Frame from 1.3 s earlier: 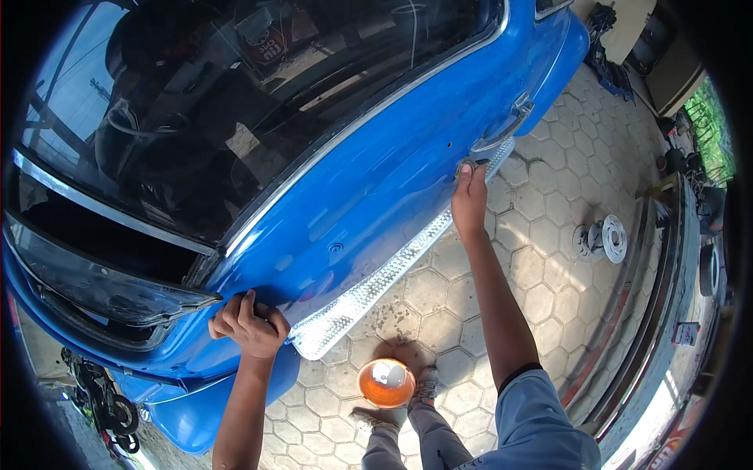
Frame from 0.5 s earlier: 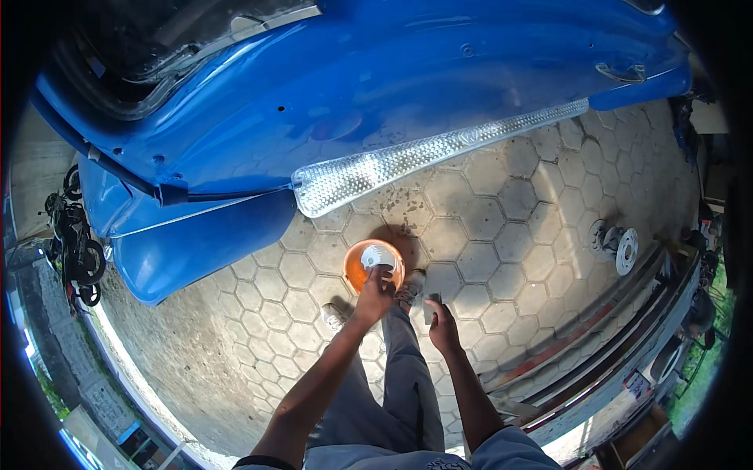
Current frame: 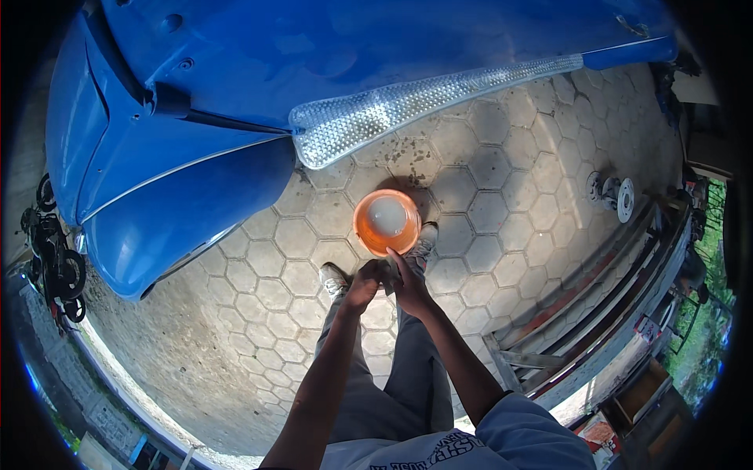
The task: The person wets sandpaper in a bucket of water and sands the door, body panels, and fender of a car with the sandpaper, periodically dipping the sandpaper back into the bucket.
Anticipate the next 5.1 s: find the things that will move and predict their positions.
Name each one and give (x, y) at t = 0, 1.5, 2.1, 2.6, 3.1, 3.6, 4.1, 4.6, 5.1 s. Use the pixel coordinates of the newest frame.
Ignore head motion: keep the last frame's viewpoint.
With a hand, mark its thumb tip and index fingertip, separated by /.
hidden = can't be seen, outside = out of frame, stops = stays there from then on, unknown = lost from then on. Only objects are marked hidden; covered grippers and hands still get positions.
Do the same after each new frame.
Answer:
orange plastic bucket: (387, 222) (387, 222) (387, 222) (389, 226) (327, 239) stops
gray sandpaper piece: (389, 275) (412, 237) (386, 247) (412, 250) (344, 246) (316, 264) (321, 272) (389, 274) (443, 294)
left hand: (388, 267)/(392, 266) (367, 280)/(365, 272) (363, 256)/(346, 253) (366, 246)/(368, 242) (308, 253)/(308, 252) (300, 265)/(310, 261) (314, 272)/(315, 265) (380, 272)/(375, 265) (439, 294)/(436, 288)
right hand: (397, 280)/(392, 251) (410, 238)/(411, 227) (394, 249)/(389, 235) (414, 251)/(410, 240) (354, 247)/(348, 236) (325, 266)/(324, 252) (330, 276)/(329, 256) (397, 277)/(395, 260) (439, 286)/(440, 280)

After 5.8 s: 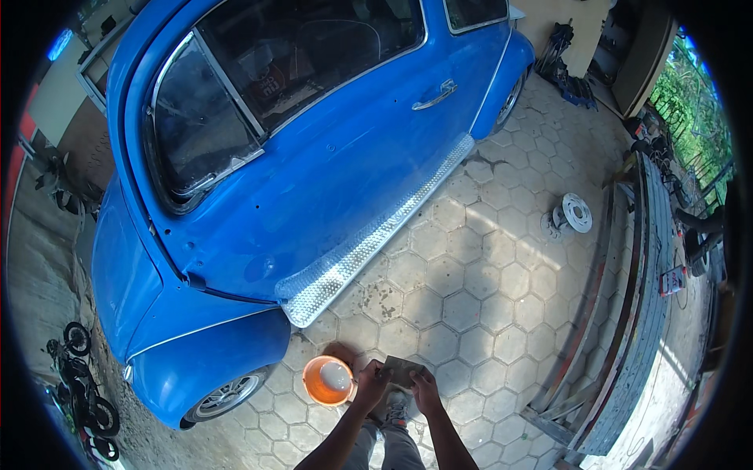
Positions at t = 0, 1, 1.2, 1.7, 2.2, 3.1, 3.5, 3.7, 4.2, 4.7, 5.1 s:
gray sandpaper piece: (402, 371) (351, 354) (312, 350) (223, 346) (182, 319) (197, 320) (204, 318) (197, 321) (222, 324) (224, 317) (210, 329)
left hand: (390, 370)/(385, 371) (347, 362)/(344, 356) (311, 359)/(309, 353) (214, 346)/(214, 341) (183, 324)/(182, 321) (192, 326)/(196, 320) (201, 328)/(203, 316) (194, 356)/(193, 336) (172, 370)/(176, 355) stops
right hand: (410, 371)/(408, 366) (363, 359)/(370, 341) (322, 356)/(330, 339) (233, 343)/(239, 337) (203, 318)/(200, 306) (200, 336)/(225, 321) (202, 326)/(219, 314) (196, 326)/(213, 312) (223, 317)/(233, 306) (228, 313)/(234, 300) (215, 322)/(219, 312)

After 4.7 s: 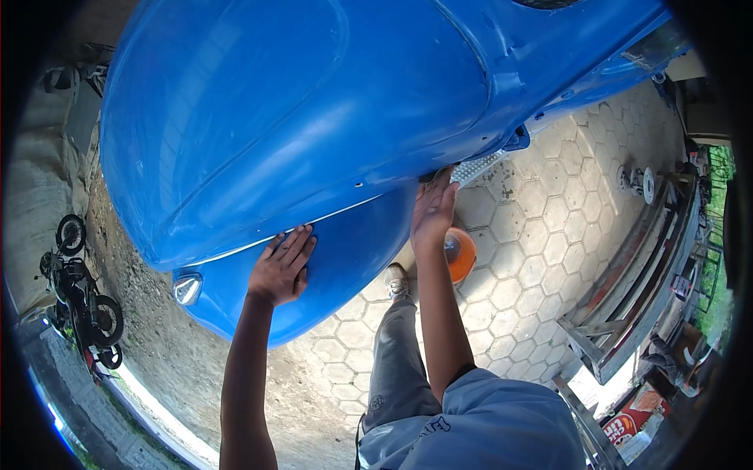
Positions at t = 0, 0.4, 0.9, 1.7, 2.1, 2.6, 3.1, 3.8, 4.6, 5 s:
gray sandpaper piece: (434, 177) (395, 193) (379, 199) (435, 181) (450, 171) (436, 179) (426, 176) (438, 165) (441, 180) (451, 170)
left hand: (304, 267)/(314, 235) (303, 265)/(314, 236) (307, 264)/(318, 234) (303, 265)/(316, 235) (305, 263)/(317, 233) (324, 256)/(341, 232) (429, 98)/(457, 66) (411, 96)/(445, 70) (422, 105)/(449, 82) (423, 84)/(453, 72)
right hand: (465, 178)/(449, 154) (428, 186)/(407, 167) (406, 193)/(390, 176) (477, 181)/(445, 155) (461, 172)/(462, 157) (434, 171)/(440, 167) (439, 169)/(434, 164) (466, 161)/(449, 149) (450, 172)/(443, 161) unknown

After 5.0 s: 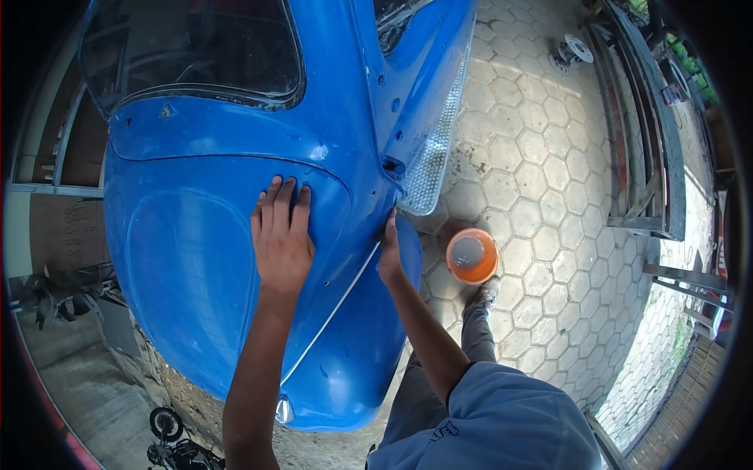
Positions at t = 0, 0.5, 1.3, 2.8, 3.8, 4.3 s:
gray sandpaper piece: (387, 221) (385, 208) (399, 203) (394, 253) (356, 224) (358, 233)
left hand: (295, 215)/(304, 190) (291, 219)/(299, 193) (303, 225)/(298, 197) (342, 358)/(335, 339) stops

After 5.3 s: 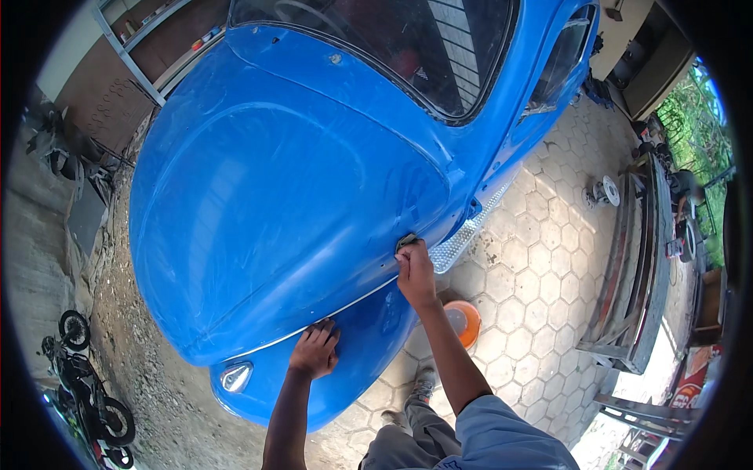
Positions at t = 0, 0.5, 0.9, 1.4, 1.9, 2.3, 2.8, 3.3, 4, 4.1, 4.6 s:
gray sandpaper piece: (406, 243) (423, 235) (452, 214) (473, 191) (476, 215) (409, 264) (378, 289) (369, 300) (404, 282) (399, 283) (409, 256)
right hand: (405, 252)/(408, 249) (424, 241)/(429, 239) (442, 222)/(446, 218) (459, 204)/(461, 200) (455, 227)/(458, 226) (408, 268)/(411, 265) (382, 291)/(383, 287) (374, 301)/(375, 293) (397, 283)/(399, 284) (396, 280)/(397, 281) (411, 258)/(422, 244)

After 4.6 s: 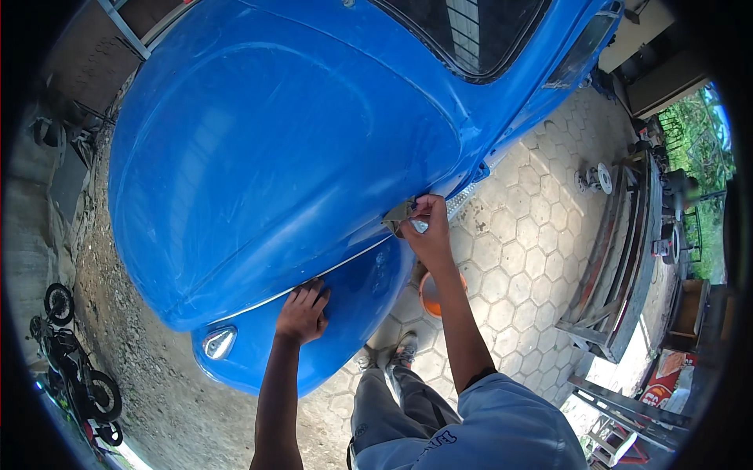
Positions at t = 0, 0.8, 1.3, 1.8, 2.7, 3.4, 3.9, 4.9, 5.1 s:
orange plastic bucket: (438, 293) (438, 293) (438, 293) (438, 293) (425, 321) (406, 355) (387, 355) stops
gray sandpaper piece: (400, 216) (424, 267) (419, 301) (452, 309) (431, 333) (399, 358) (404, 368) (421, 302) (373, 278)
left hand: (320, 315)/(326, 291) (323, 318)/(327, 295) (359, 320)/(359, 304) (413, 311)/(398, 306) (408, 342)/(408, 343) (379, 368)/(375, 366) (369, 364)/(366, 361) (348, 314)/(359, 300) (341, 292)/(350, 269)
right hand: (402, 219)/(415, 204) (428, 254)/(439, 264) (427, 294)/(433, 301) (456, 308)/(453, 309) (440, 334)/(439, 330) (402, 359)/(403, 354) (407, 371)/(406, 370) (416, 322)/(416, 312) (360, 296)/(370, 273)

